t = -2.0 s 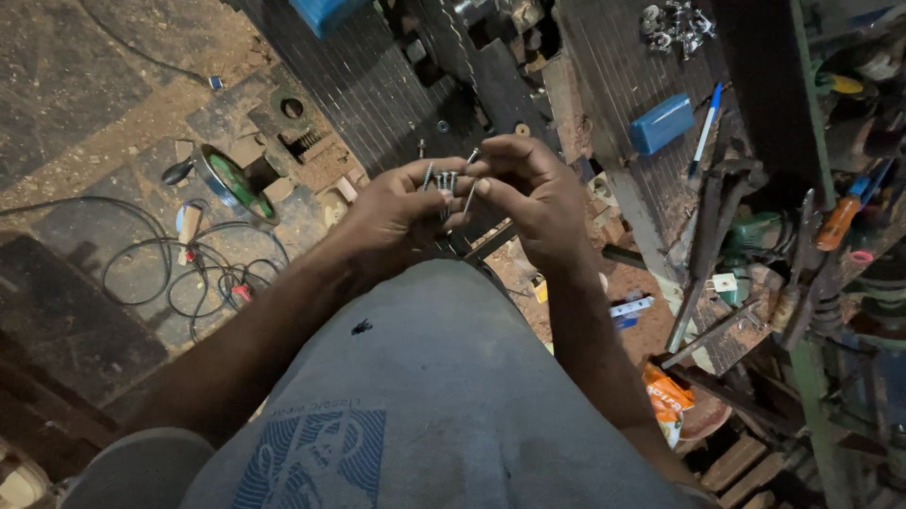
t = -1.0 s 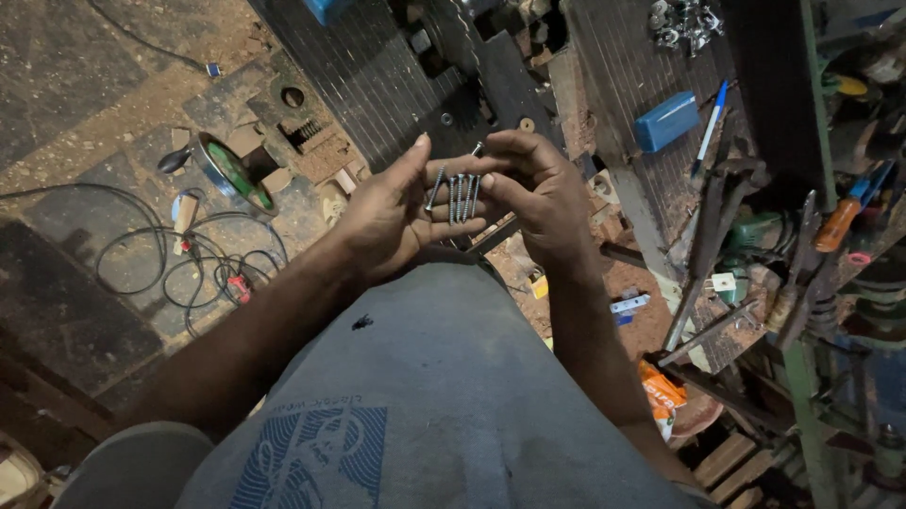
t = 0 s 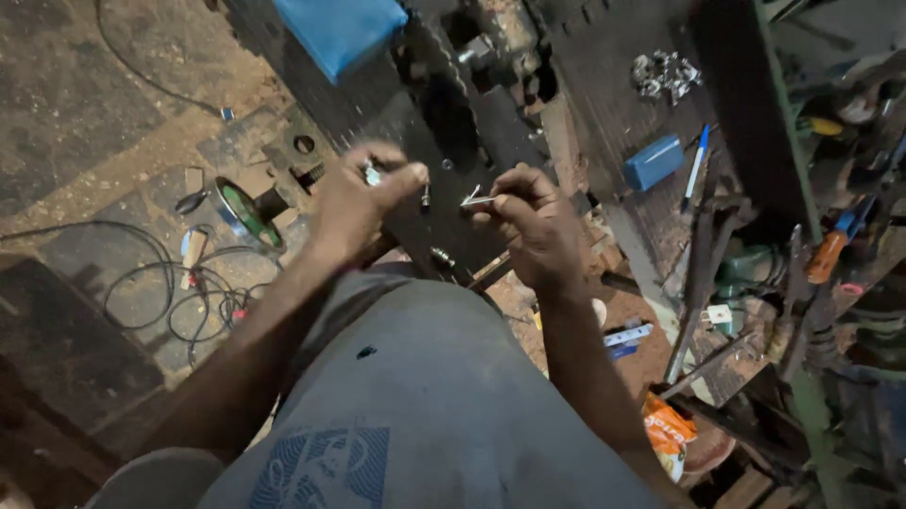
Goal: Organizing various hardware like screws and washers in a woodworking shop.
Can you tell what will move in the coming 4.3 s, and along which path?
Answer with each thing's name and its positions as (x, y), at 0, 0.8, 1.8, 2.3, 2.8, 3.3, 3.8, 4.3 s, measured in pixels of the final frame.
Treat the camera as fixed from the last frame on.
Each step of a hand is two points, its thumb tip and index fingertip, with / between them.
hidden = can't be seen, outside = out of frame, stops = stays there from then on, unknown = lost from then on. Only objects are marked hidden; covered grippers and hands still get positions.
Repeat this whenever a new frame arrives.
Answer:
bunch of long silver screws: (371, 174) (331, 153) (462, 256) hidden hidden hidden (386, 257) (321, 251)
single silver screw: (478, 201) (451, 149) hidden hidden hidden hidden hidden hidden
light blue plastic box: (340, 28) (379, 146) (522, 252) (536, 280) (537, 282) (526, 287) (664, 267) (393, 147)
light blue plastic lid: (654, 163) (654, 163) (638, 170) (564, 259) (558, 262) (543, 263) (734, 282) (429, 128)
left hand: (413, 169)/(395, 154) (376, 155)/(338, 86) (497, 305)/(493, 208) (527, 317)/(499, 245) (543, 316)/(509, 249) (530, 324)/(505, 256) (416, 279)/(415, 234) (309, 235)/(325, 230)
right hand: (502, 197)/(500, 183) (477, 161)/(485, 138) (622, 215)/(639, 156) (554, 294)/(540, 244) (550, 301)/(552, 243) (537, 314)/(532, 269) (620, 313)/(669, 249) (402, 201)/(416, 106)

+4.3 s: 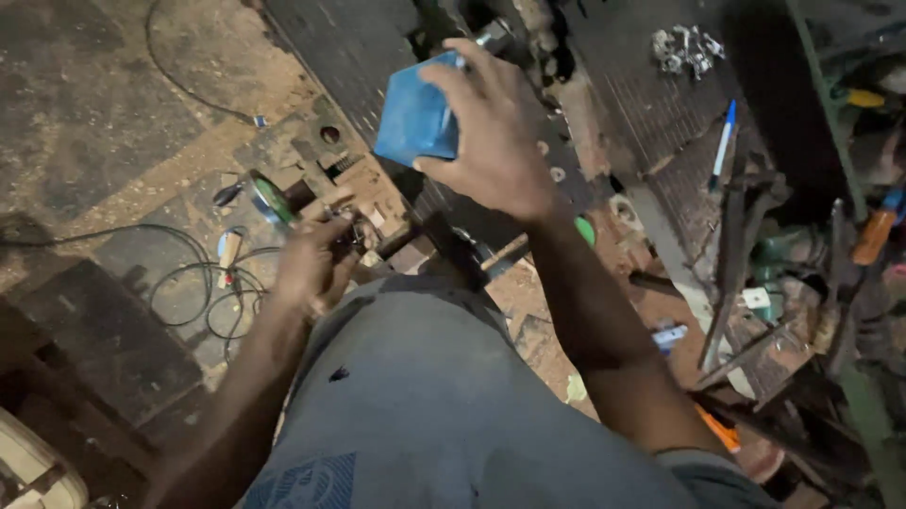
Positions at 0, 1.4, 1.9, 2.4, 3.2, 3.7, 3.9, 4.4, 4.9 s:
light blue plastic box: (413, 116) (370, 241) (404, 258) (405, 284) (403, 277) (398, 265) (398, 254) (438, 176) (460, 196)
light blue plastic lid: (447, 96) (704, 174) stops
short silver bolt: (471, 237) (471, 237) (471, 237) (471, 237) (515, 227) hidden hidden hidden hidden
left hand: (337, 217)/(351, 214) (372, 304)/(364, 223) (413, 303)/(381, 243) (427, 318)/(381, 272) (404, 293)/(359, 259) (405, 277)/(352, 245) (406, 277)/(351, 233) (409, 221)/(434, 204) (421, 236)/(458, 215)
right hand: (423, 175)/(435, 78) (690, 170)/(729, 158) (518, 187)/(502, 180) (471, 184)/(457, 172) (521, 219)/(504, 224) (493, 194)/(490, 197) (493, 203)/(485, 208) (464, 168)/(427, 182) (474, 167)/(439, 183)

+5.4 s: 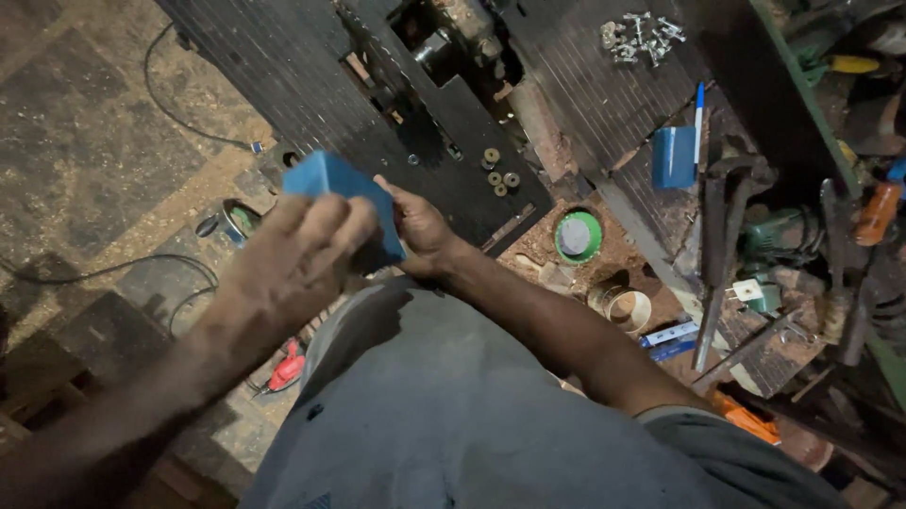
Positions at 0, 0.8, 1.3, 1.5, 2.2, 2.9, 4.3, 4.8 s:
bunch of long silver screws: hidden hidden hidden (265, 209) (351, 228) hidden hidden hidden
light blue plastic box: (344, 202) (296, 119) (303, 107) (303, 107) (303, 107) (303, 107) (297, 113) (286, 264)
light blue plastic lid: (674, 157) (674, 157) (674, 157) (674, 157) (674, 157) (666, 140) (276, 95) (247, 256)
left hand: (298, 255)/(358, 248) (330, 150)/(275, 117) (326, 173)/(256, 125) (244, 170)/(254, 166) (319, 200)/(356, 186) (378, 220)/(378, 216) (306, 129)/(267, 88) (285, 286)/(275, 273)
right hand: (380, 176)/(339, 195) (401, 161)/(406, 151) (403, 169)/(409, 160) (402, 172)/(408, 164) (465, 185)/(446, 197) (641, 164)/(688, 144) (259, 112)/(285, 77) (288, 200)/(277, 197)

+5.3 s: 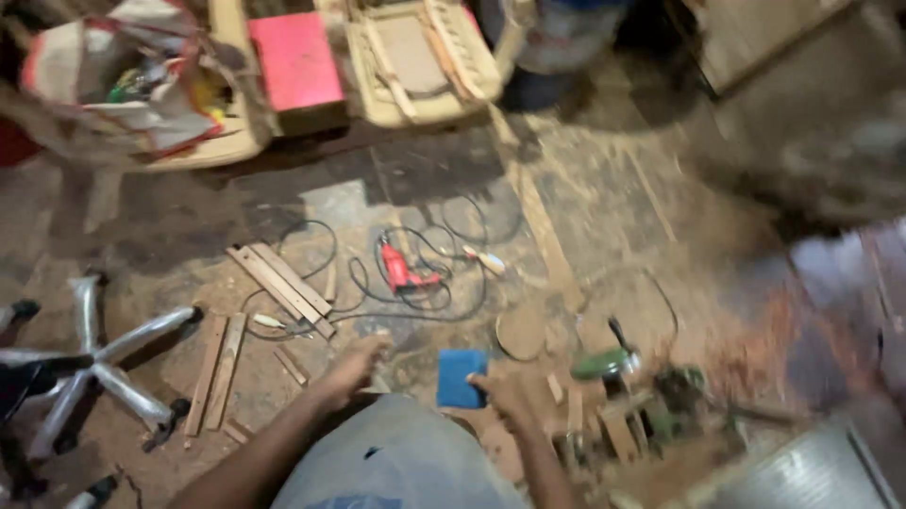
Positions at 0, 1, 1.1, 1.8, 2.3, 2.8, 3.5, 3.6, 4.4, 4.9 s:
bunch of long silver screws: hidden (81, 180) (32, 151) outside outside hidden hidden hidden hidden hidden
short silver bolt: hidden (76, 0) outside outside outside hidden hidden hidden hidden hidden
left hand: (382, 336)/(391, 347) (53, 180)/(67, 173) outside/(16, 145) outside outside outside unknown
right hand: (473, 372)/(482, 382) outside outside outside outside outside outside outside outside unknown

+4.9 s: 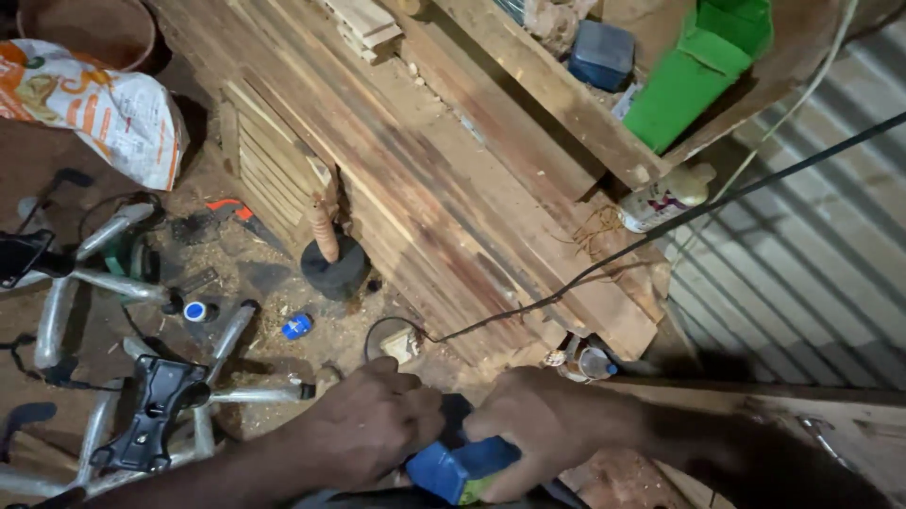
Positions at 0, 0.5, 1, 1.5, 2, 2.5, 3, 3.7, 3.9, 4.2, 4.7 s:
short silver bolt: hidden hidden hidden (477, 384) (414, 376) hidden hidden hidden hidden hidden hidden
dark blue plastic box: (439, 471) (386, 472) (369, 459) (389, 429) (388, 411) (394, 419) (403, 404) (430, 439) (442, 445) (441, 448) (490, 198)
dark blue lid with yellow label: (484, 467) (431, 483) (438, 392) (392, 362) (390, 342) (399, 354) (487, 372) (448, 391) (454, 394) (439, 407) (501, 169)
left hand: (402, 488)/(410, 436) (367, 494)/(369, 437) (310, 486)/(351, 404) (349, 472)/(357, 407) (358, 455)/(368, 397) (355, 458)/(368, 398) (372, 445)/(396, 388) (434, 430)/(426, 416) (434, 431)/(429, 427) (437, 438)/(426, 421) (279, 354)/(298, 362)
right hand: (492, 502)/(502, 442) outside/(446, 456) (430, 410)/(453, 379) (413, 374)/(423, 369) (501, 340)/(424, 360) (480, 313)/(453, 285) (461, 384)/(467, 338) (444, 394)/(433, 377) (444, 409)/(433, 384) (432, 410)/(418, 397) (482, 219)/(487, 182)

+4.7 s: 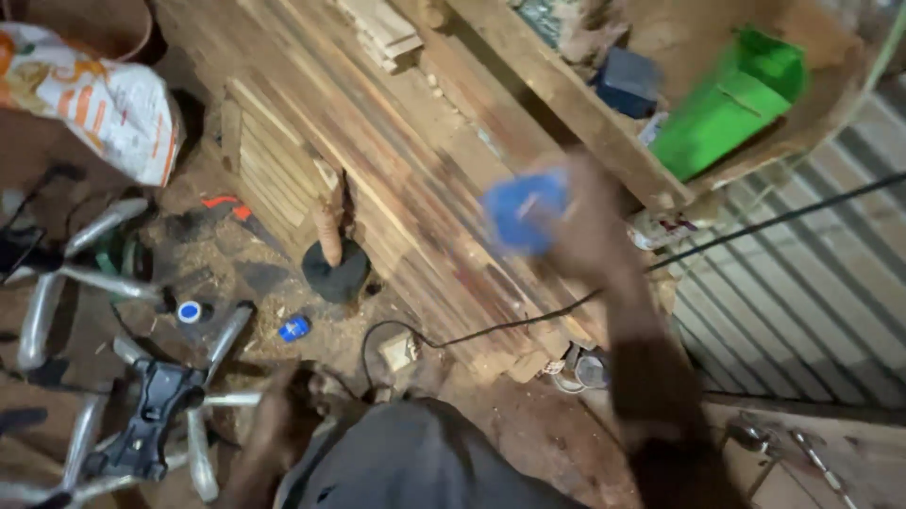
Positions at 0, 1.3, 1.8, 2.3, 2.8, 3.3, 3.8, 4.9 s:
left hand: (301, 362)/(319, 370) outside outside outside outside unknown
right hand: (517, 237)/(522, 201) outside outside outside outside unknown

